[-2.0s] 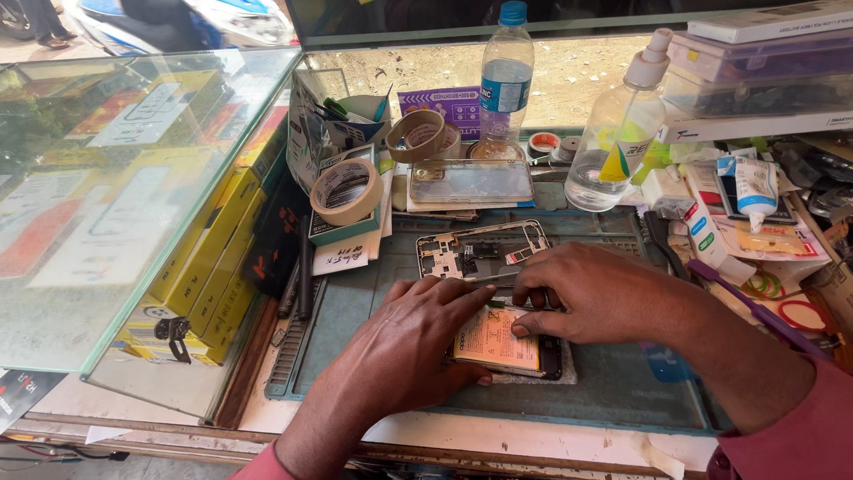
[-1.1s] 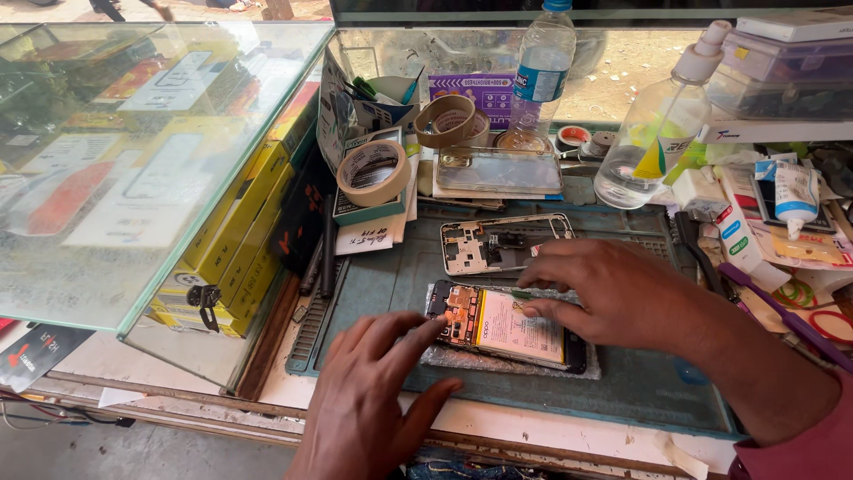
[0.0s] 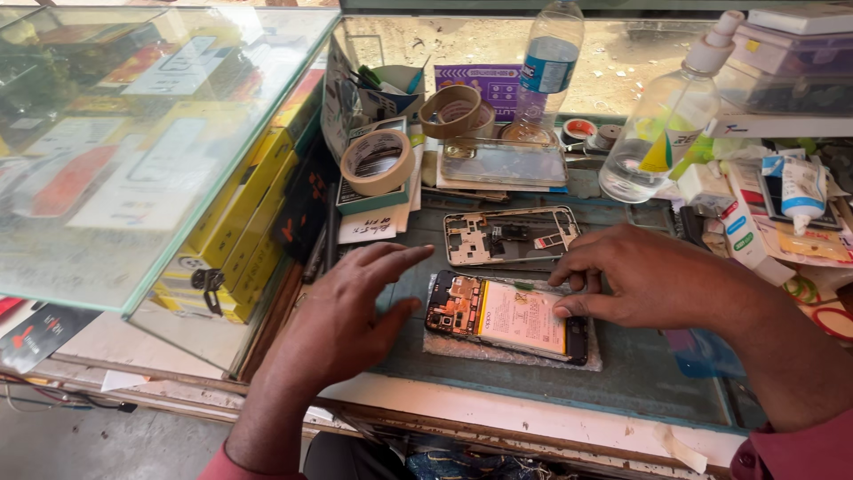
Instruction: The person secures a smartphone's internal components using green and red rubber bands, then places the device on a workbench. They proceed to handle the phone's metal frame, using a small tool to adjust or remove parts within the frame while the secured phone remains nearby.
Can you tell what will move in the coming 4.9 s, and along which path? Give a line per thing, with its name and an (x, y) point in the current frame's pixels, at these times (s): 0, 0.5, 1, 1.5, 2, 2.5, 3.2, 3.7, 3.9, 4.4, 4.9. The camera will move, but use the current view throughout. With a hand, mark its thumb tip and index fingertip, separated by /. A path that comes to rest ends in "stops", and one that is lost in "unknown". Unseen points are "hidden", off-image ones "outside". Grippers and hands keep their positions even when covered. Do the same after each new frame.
opened smartphone with exposed battery: (507, 317) (513, 317) (522, 319) (520, 319) (523, 320) (520, 322) (525, 317) (529, 305) (539, 290) (519, 286) (542, 281)
bubble wrap sheet: (504, 353) (504, 353) (504, 353) (504, 353) (504, 353) (504, 353) (504, 353) (522, 346) (509, 345) stops
left hand: (416, 303)/(428, 245) (464, 344)/(492, 255) (508, 343)/(536, 264) (491, 358)/(525, 265) (496, 363)/(531, 273) (491, 363)/(529, 232) (516, 324)/(529, 221) (511, 309)/(491, 196) (394, 234)/(453, 191) (451, 198)/(498, 222) (599, 330)/(568, 242)
right hand: (553, 315)/(560, 286) (559, 315)/(558, 286) (579, 294)/(580, 290) (557, 328)/(569, 296) (560, 330)/(568, 297) (548, 332)/(539, 298) (542, 315)/(524, 242) (564, 301)/(534, 225) (587, 291)/(551, 207) (577, 277)/(580, 227) (578, 278)/(557, 251)

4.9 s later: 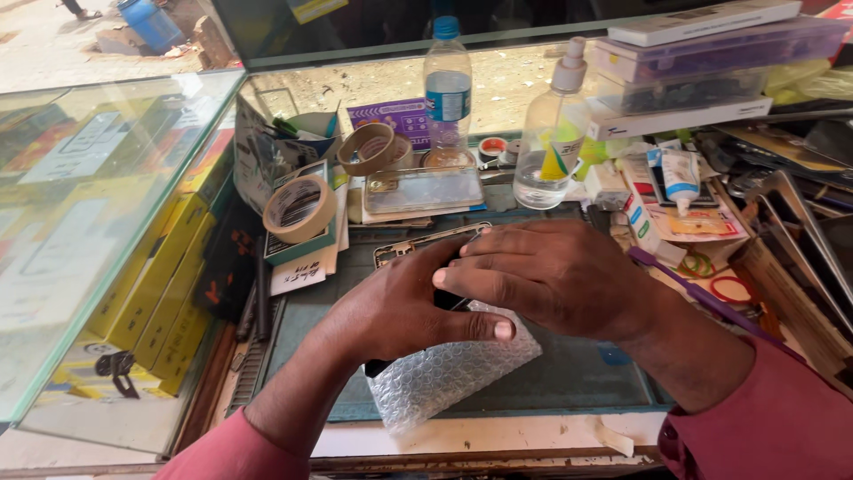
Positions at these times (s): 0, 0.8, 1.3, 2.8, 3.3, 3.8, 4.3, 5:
opened smartphone with exposed battery: (450, 301) (489, 302) (460, 301) (425, 282) (432, 293) (429, 280) (408, 259) (444, 297)
green rubber band: hidden hidden hidden (493, 248) (528, 231) (438, 299) (539, 257) (455, 323)
left hand: (504, 338)/(479, 260) (479, 340)/(496, 261) (454, 342)/(476, 257) (437, 324)/(482, 253) (443, 336)/(490, 263) (448, 315)/(465, 248) (412, 325)/(441, 222) (440, 329)/(454, 252)
right hand: (478, 294)/(451, 273) (719, 264)/(696, 258) (713, 270)/(705, 280) (500, 272)/(511, 239) (576, 227)/(539, 196) (484, 387)/(472, 362) (838, 216)/(615, 204) outside/(437, 407)

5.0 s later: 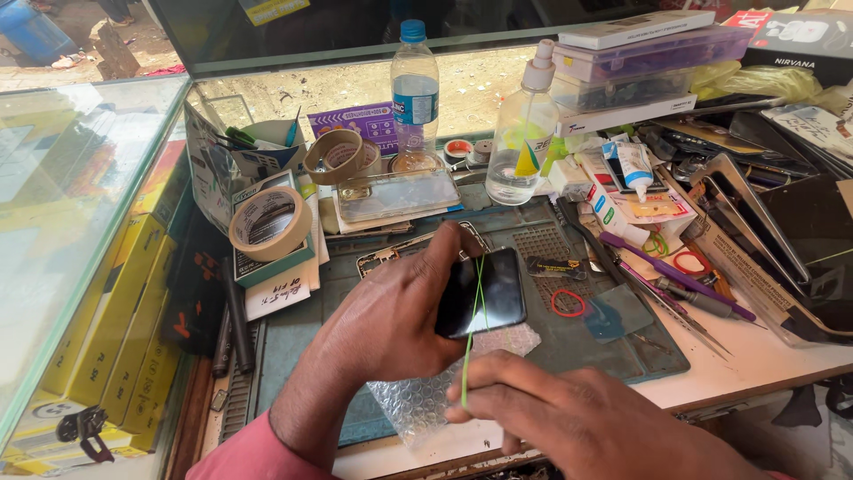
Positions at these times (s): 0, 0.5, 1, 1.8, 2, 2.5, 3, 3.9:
opened smartphone with exposed battery: (460, 296) (443, 257) (474, 333) (466, 295) (471, 301) (503, 349) (494, 332) (473, 348)
green rubber band: (473, 320) (540, 295) (535, 293) (493, 290) (495, 297) (528, 348) (519, 331) (503, 348)
left hand: (458, 329)/(466, 249) (447, 320)/(460, 215) (472, 375)/(490, 287) (470, 335)/(472, 249) (472, 336)/(472, 255) (492, 381)/(540, 248) (485, 368)/(523, 233) (467, 389)/(508, 320)
right hand: (500, 477)/(468, 407) (774, 311)/(684, 335) (687, 247)/(519, 246) (515, 332)/(514, 307) (550, 313)/(556, 288) (544, 265)/(532, 287) (564, 256)/(537, 275) (536, 356)/(529, 344)

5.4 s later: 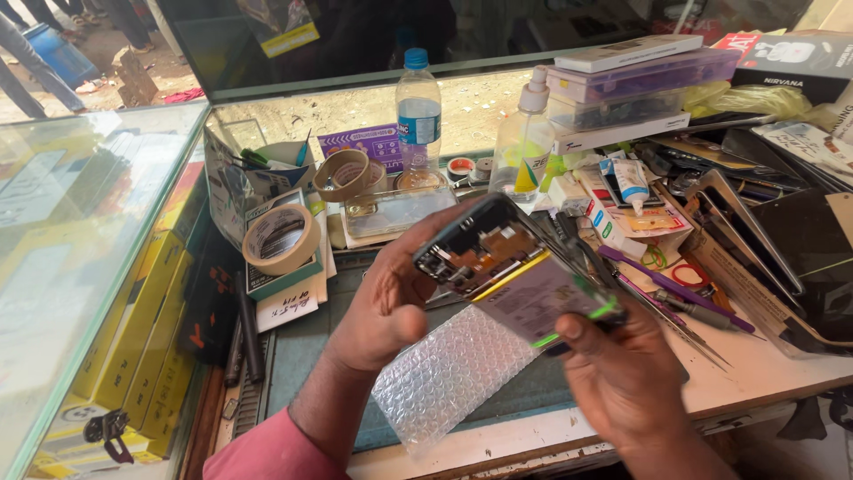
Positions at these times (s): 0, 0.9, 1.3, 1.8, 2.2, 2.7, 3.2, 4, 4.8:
opened smartphone with exposed battery: (517, 273) (431, 272) (433, 275) (449, 289) (465, 309) (469, 313) (477, 279) (450, 296) (475, 291)
green rubber band: (576, 325) (468, 329) (451, 332) (456, 351) (462, 369) (456, 367) (456, 348) stops
red rubber band: hidden hidden (563, 316) (512, 243) (522, 232) (548, 217) (454, 297) (558, 247) (479, 286)
left hand: (413, 325)/(477, 212) (444, 250)/(475, 222) (448, 243)/(475, 237) (475, 274)/(501, 228) (481, 316)/(517, 279) (495, 311)/(515, 314) (487, 305)/(486, 229) (480, 304)/(518, 256) (492, 317)/(488, 276)
right hand: (571, 331)/(571, 306) (516, 327)/(493, 305) (565, 310)/(560, 299) (529, 248)/(525, 240) (527, 239)/(520, 219) (592, 213)/(540, 178) (495, 357)/(462, 317) outside/(671, 184) (543, 395)/(543, 357)

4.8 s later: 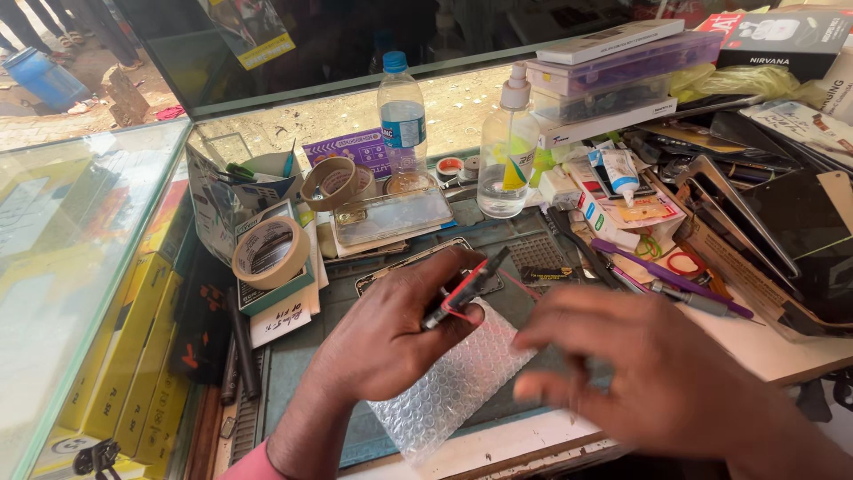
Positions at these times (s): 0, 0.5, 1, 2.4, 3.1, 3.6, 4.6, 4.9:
opened smartphone with exposed battery: (460, 293) (435, 298) (481, 324) (447, 322) (448, 324) (424, 273) (483, 295) (483, 319)
green rubber band: (438, 353) (435, 353) hidden (437, 381) (438, 385) (454, 331) (536, 337) (537, 329)
red rubber band: (465, 288) (509, 249) (524, 286) (455, 273) (456, 275) (408, 228) (442, 265) (439, 309)
left hand: (478, 319)/(473, 277) (461, 304)/(492, 265) (491, 360)/(502, 297) (467, 306)/(504, 283) (468, 307)/(499, 285) (357, 232)/(446, 224) (442, 427)/(381, 355) (423, 460)/(397, 367)
right hand: (532, 396)/(532, 356) (765, 222)/(655, 232) (596, 258)/(503, 251) (513, 280)/(528, 272) (505, 285)/(521, 259) (435, 371)/(468, 273) (566, 327)/(492, 280) (545, 359)/(486, 304)

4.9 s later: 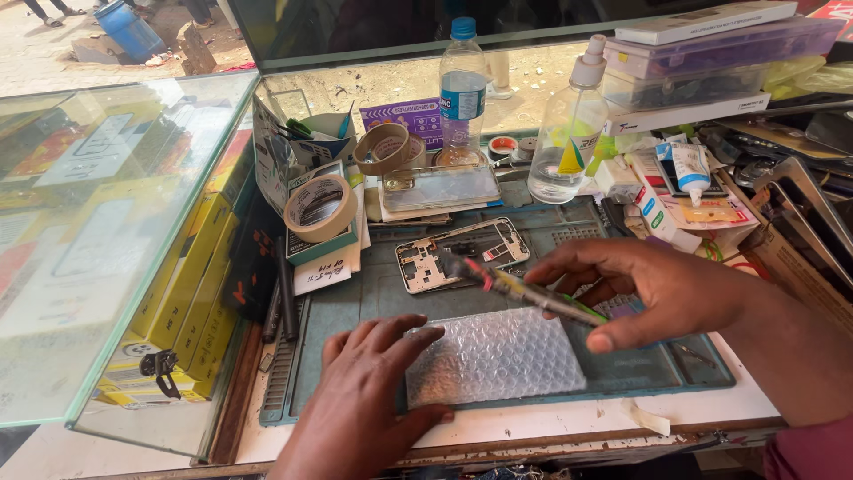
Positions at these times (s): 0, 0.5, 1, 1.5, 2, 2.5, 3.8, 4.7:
opened smartphone with exposed battery: (530, 293) (493, 333) (495, 347) (491, 344) (482, 344) (487, 345) stops
green rubber band: (586, 312) (542, 333) (541, 349) (539, 362) (529, 338) stops
red rubber band: (485, 277) (437, 334) (447, 349) (449, 345) (451, 341) (452, 338) stops
bubble wrap sheet: (493, 356) (489, 382) stops
left hand: (450, 419)/(436, 328) (436, 413)/(409, 297) (435, 404)/(436, 333) (458, 424)/(448, 351) (459, 418)/(447, 354) (453, 410)/(444, 355) (438, 385)/(444, 349) (436, 384)/(444, 347)
right hand: (593, 342)/(535, 279) (541, 380)/(505, 309) (542, 390)/(508, 329) (533, 407)/(502, 343) (493, 435)/(482, 396) (499, 431)/(485, 389) stops

